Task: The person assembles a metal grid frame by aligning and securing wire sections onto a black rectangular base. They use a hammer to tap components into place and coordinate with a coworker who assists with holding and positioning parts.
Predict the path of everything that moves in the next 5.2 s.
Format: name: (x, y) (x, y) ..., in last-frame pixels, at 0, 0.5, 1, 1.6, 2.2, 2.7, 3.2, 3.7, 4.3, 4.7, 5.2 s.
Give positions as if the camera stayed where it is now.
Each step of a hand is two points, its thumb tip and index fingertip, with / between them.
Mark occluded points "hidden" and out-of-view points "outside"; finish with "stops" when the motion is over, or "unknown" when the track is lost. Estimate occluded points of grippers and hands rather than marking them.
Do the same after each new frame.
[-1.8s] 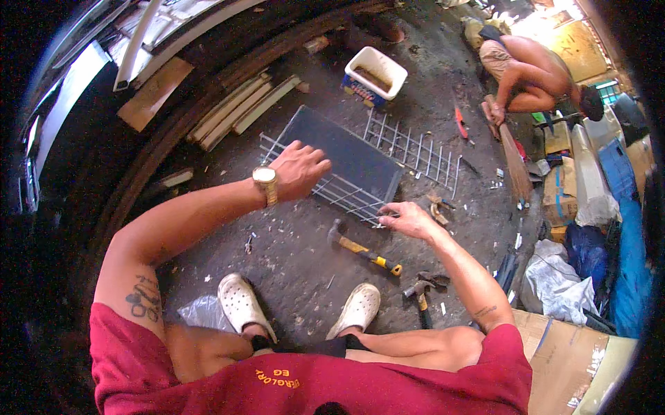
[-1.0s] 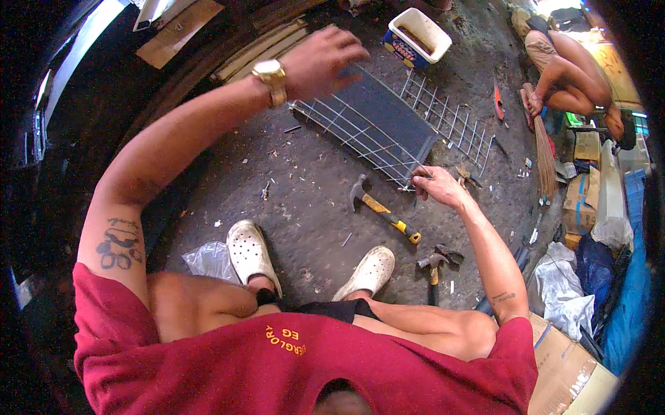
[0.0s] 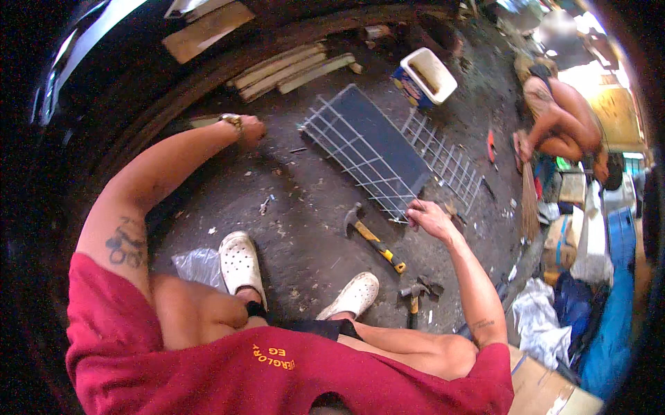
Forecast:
left hand: (256, 142)/(255, 137) (317, 184)/(314, 175) (296, 175)/(297, 169) (273, 174)/(275, 170) (288, 144)/(288, 129) (292, 143)/(289, 133) (293, 137)/(290, 133) (294, 136)/(290, 133) (295, 135)/(291, 131) (292, 132)/(290, 129) (290, 135)/(295, 131)

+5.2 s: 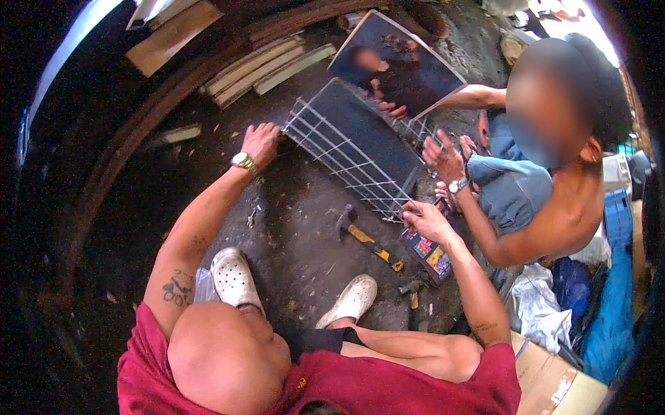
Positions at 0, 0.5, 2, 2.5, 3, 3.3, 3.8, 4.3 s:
wire grid panel: (346, 159) (355, 159) (345, 162) (361, 158) (359, 158) stops
left hand: (273, 138)/(277, 133) (279, 139)/(282, 133) (291, 132)/(287, 122) (287, 136)/(288, 125) (285, 137)/(284, 129) (283, 140)/(283, 133) (286, 136)/(285, 130) (281, 139)/(283, 127)

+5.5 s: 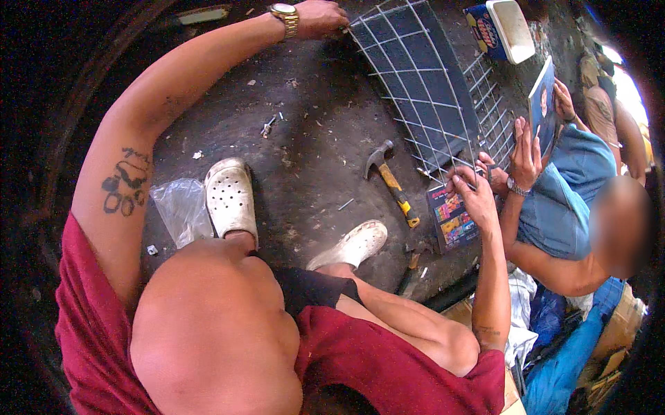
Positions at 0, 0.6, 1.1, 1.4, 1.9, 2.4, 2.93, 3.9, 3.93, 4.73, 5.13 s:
wire grid panel: (414, 91) (414, 91) (415, 92) (414, 89) (404, 89) (421, 99) (431, 119) (427, 117) (427, 119) (428, 113) (425, 111)
left hand: (330, 34)/(334, 29) (332, 27)/(335, 21) (339, 32)/(333, 29) (336, 23)/(357, 18) (304, 2)/outside (417, 111)/(452, 105) (409, 114)/(443, 105) (407, 117)/(444, 112) (407, 116)/(444, 112) (420, 114)/(449, 114) (423, 116)/(448, 113)
right hand: (454, 179)/(449, 176) (454, 179)/(448, 175) (453, 181)/(447, 177) (449, 176)/(443, 171) (442, 166)/(436, 161) (434, 157)/(428, 149) (471, 175)/(470, 168) (399, 181)/(399, 178) stops

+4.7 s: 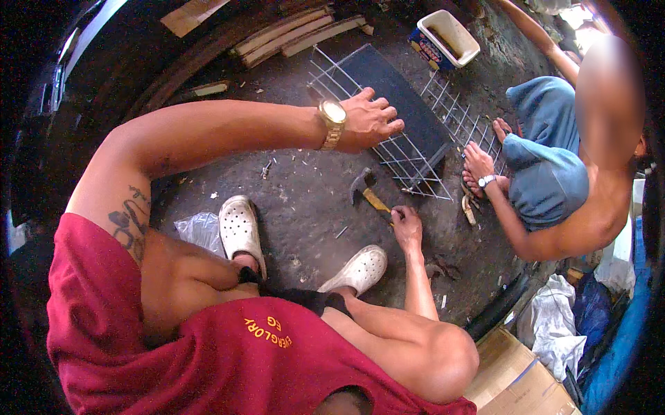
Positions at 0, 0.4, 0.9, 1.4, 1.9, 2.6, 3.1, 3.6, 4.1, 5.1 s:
wire grid panel: (380, 130) (378, 129) (379, 127) (381, 126) (383, 121) (379, 121) (379, 121) (371, 120) (384, 128) (373, 116)
left hand: (373, 133)/(398, 124) (378, 133)/(398, 125) (378, 135)/(397, 125) (382, 137)/(400, 126) (407, 141)/(420, 124) (396, 139)/(417, 121) (387, 136)/(416, 120) (381, 133)/(416, 119) (369, 57)/(395, 43) (311, 71)/(326, 60)
right hand: (393, 212)/(395, 210) (395, 211)/(396, 208) (395, 213)/(397, 210) (463, 137)/(466, 146) (444, 78)/(455, 81) (446, 85)/(456, 92) (443, 158)/(452, 161) (429, 137)/(428, 146) (421, 131)/(421, 140) (409, 137)/(423, 151)

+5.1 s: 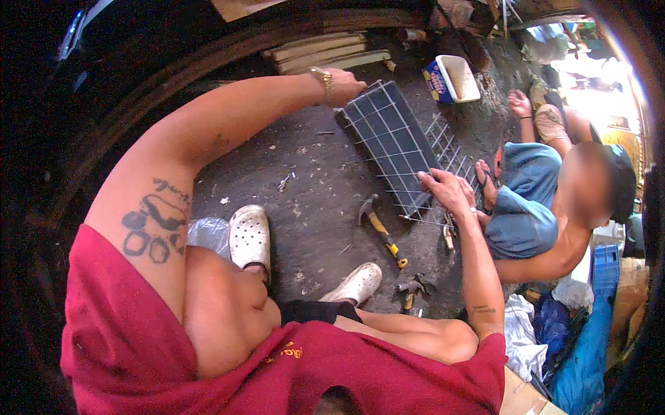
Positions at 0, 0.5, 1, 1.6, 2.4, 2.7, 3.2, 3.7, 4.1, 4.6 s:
left hand: (344, 96)/(358, 89) (347, 94)/(355, 89) (341, 96)/(360, 87) (349, 86)/(362, 77) (369, 132)/(400, 126) (370, 134)/(401, 125) (370, 135)/(401, 129) (380, 133)/(408, 128) (383, 133)/(408, 128) (377, 133)/(407, 128)
right hand: (420, 174)/(427, 186) (420, 173)/(427, 186) (419, 173)/(428, 187) (416, 175)/(422, 182) (404, 127)/(405, 128) (406, 134)/(412, 136) (425, 128)/(436, 132) (440, 127)/(450, 134) stops

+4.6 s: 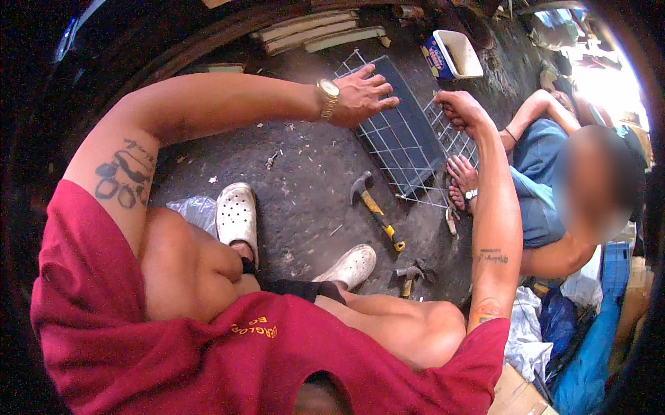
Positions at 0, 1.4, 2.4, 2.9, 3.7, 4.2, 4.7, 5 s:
wire grid panel: (387, 133) (388, 142) (390, 134) (375, 118) stops
pale wooden strip: (312, 36) (312, 36) (312, 36) (312, 36) (311, 40) (320, 47) (353, 67) (350, 62)
left hand: (365, 106)/(397, 100) (352, 105)/(390, 100) (370, 119)/(400, 111) (369, 106)/(407, 96) (267, 64)/(266, 50) (291, 68)/(292, 60) (316, 88)/(320, 78) (311, 88)/(316, 76)
right hand: (433, 97)/(443, 107) (382, 221)/(381, 216) (383, 231)/(381, 221) (414, 163)/(418, 134) (413, 169)/(422, 142) (414, 167)/(422, 138) (407, 165)/(417, 140) (404, 163)/(416, 139)

